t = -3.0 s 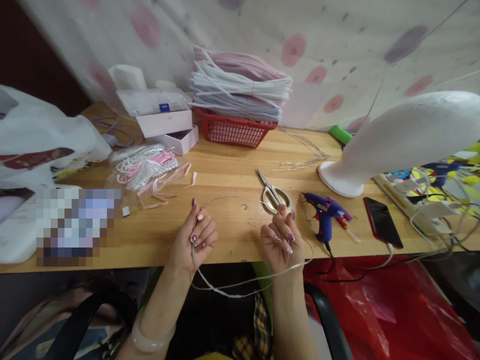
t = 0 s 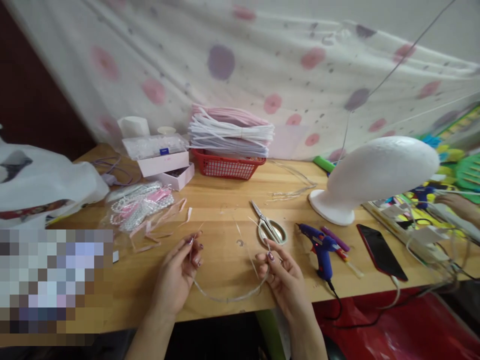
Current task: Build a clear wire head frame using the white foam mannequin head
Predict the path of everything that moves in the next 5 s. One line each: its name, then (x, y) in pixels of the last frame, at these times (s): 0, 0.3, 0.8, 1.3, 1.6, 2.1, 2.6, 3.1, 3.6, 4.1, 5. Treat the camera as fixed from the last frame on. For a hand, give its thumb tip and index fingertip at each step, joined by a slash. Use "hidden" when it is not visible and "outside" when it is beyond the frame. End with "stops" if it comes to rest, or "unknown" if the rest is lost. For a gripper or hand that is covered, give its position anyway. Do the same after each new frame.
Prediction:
clear wire hoop: (228, 300) (229, 301) (230, 301) (215, 276) (211, 275) (212, 267) (216, 215) (221, 211) (227, 208) stops
bundle of clear wires: (301, 187) (301, 187) (301, 187) (301, 187) (301, 187) (301, 187) (302, 180) (286, 178) (303, 193) (303, 207) (299, 258)
left hand: (195, 242)/(197, 235) (200, 244)/(198, 238) (187, 239)/(190, 239) (187, 238)/(188, 237) (190, 242)/(187, 242) (187, 231)/(188, 229) (195, 214)/(190, 204) (204, 222)/(204, 217) (214, 224)/(219, 217) (220, 227)/(225, 223) (230, 185)/(223, 171)
right hand: (269, 256)/(266, 242) (268, 253)/(267, 241) (271, 250)/(268, 254) (281, 236)/(277, 240) (297, 222)/(302, 235) (294, 198)/(298, 199) (280, 192)/(280, 185) (303, 189)/(294, 186) (320, 168)/(322, 167) unknown

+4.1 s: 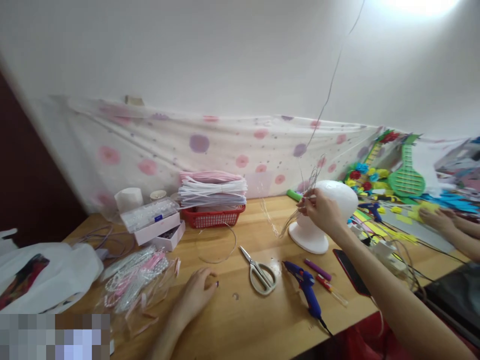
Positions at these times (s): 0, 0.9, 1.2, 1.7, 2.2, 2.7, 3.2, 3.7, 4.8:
bundle of clear wires: (282, 247) (283, 304) (263, 289) (250, 262) (244, 252) (289, 207) (293, 208) (290, 207) (292, 190)
left hand: (214, 285)/(218, 279) (215, 255)/(210, 237) (209, 245)/(207, 237) (205, 232)/(201, 226) (209, 225)/(207, 225) (229, 182)/(226, 183) (240, 109)/(239, 114) (203, 100)/(209, 105) (181, 96)/(179, 95)

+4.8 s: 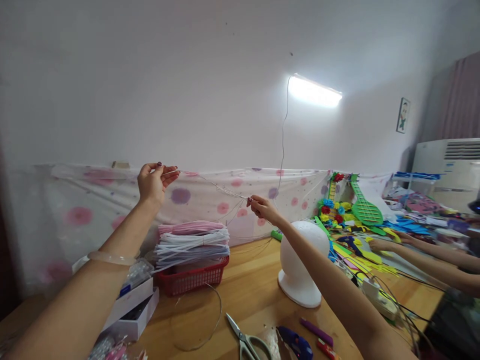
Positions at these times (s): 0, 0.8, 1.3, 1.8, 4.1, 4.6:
bundle of clear wires: (266, 235) (246, 222) (233, 225) (248, 222) (265, 270) hidden
single clear wire: hidden hidden hidden hidden (188, 221) (225, 305)
left hand: (163, 165)/(162, 166) (195, 214)/(193, 212) (221, 213)/(214, 217) (226, 202)/(234, 203) (157, 233)/(164, 225) (203, 299)/(197, 293)
right hand: (246, 200)/(245, 204) (241, 197)/(244, 204) (227, 207)/(227, 210) (224, 192)/(225, 191) (254, 226)/(255, 228) (216, 296)/(209, 295)

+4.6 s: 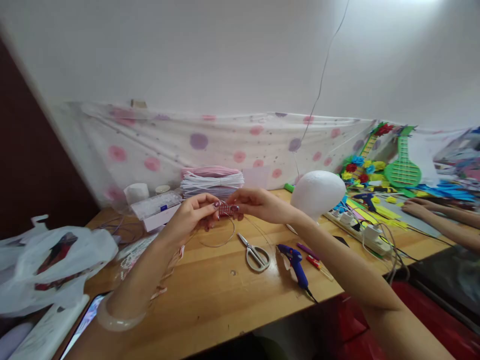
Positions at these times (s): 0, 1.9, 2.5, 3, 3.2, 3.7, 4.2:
single clear wire: (240, 215) (252, 244) (252, 248) (241, 253) (235, 257) (238, 299) (262, 293)
left hand: (223, 207)/(218, 206) (255, 242)/(257, 255) (249, 245)/(256, 244) (236, 250)/(239, 249) (231, 254)/(236, 250) (180, 248)/(174, 250) (157, 235)/(157, 256)

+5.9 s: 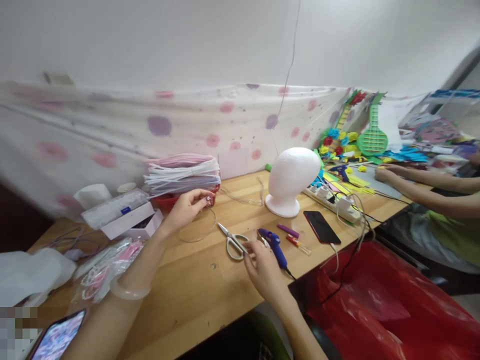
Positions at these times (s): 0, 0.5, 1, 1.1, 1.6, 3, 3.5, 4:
single clear wire: (221, 205) (198, 195) (199, 196) (199, 195) (219, 194) (191, 195) (181, 187) (199, 194)
white-handled scissors: (234, 241) (235, 249) (300, 249) (277, 243) (265, 205) (221, 177) (233, 164) (229, 180)
left hand: (212, 200)/(215, 198) (194, 197)/(197, 195) (197, 196)/(200, 195) (199, 196)/(200, 196) (200, 193)/(203, 192) (163, 204)/(168, 202) (148, 194)/(141, 204) (151, 207)/(158, 204)
right hand: (249, 254)/(244, 253) (235, 252)/(241, 265) (341, 271)/(277, 281) (309, 233)/(254, 261) (245, 212)/(254, 212) (212, 188)/(220, 182) (223, 180)/(231, 178) (217, 180)/(214, 180)

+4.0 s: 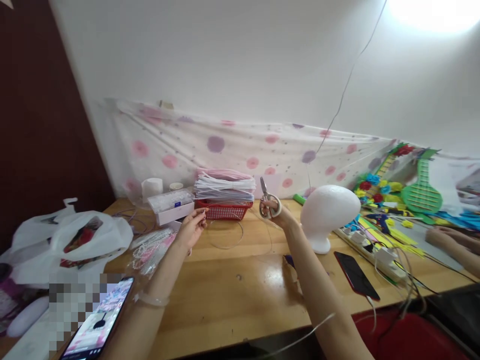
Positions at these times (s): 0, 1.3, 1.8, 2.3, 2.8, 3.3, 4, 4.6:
single clear wire: (240, 205) (231, 218) (231, 219) (232, 218) (235, 217) (245, 216) (245, 197) (264, 199)
white-handled scissors: (267, 200) hidden (246, 221) (255, 220) (266, 219) (245, 192) (268, 237) (269, 208)
left hand: (202, 206)/(205, 205) (206, 224)/(204, 221) (206, 223)/(203, 219) (208, 220)/(206, 217) (211, 223)/(209, 224) (234, 203)/(229, 213) (243, 190)/(232, 203) (260, 196)/(248, 203)

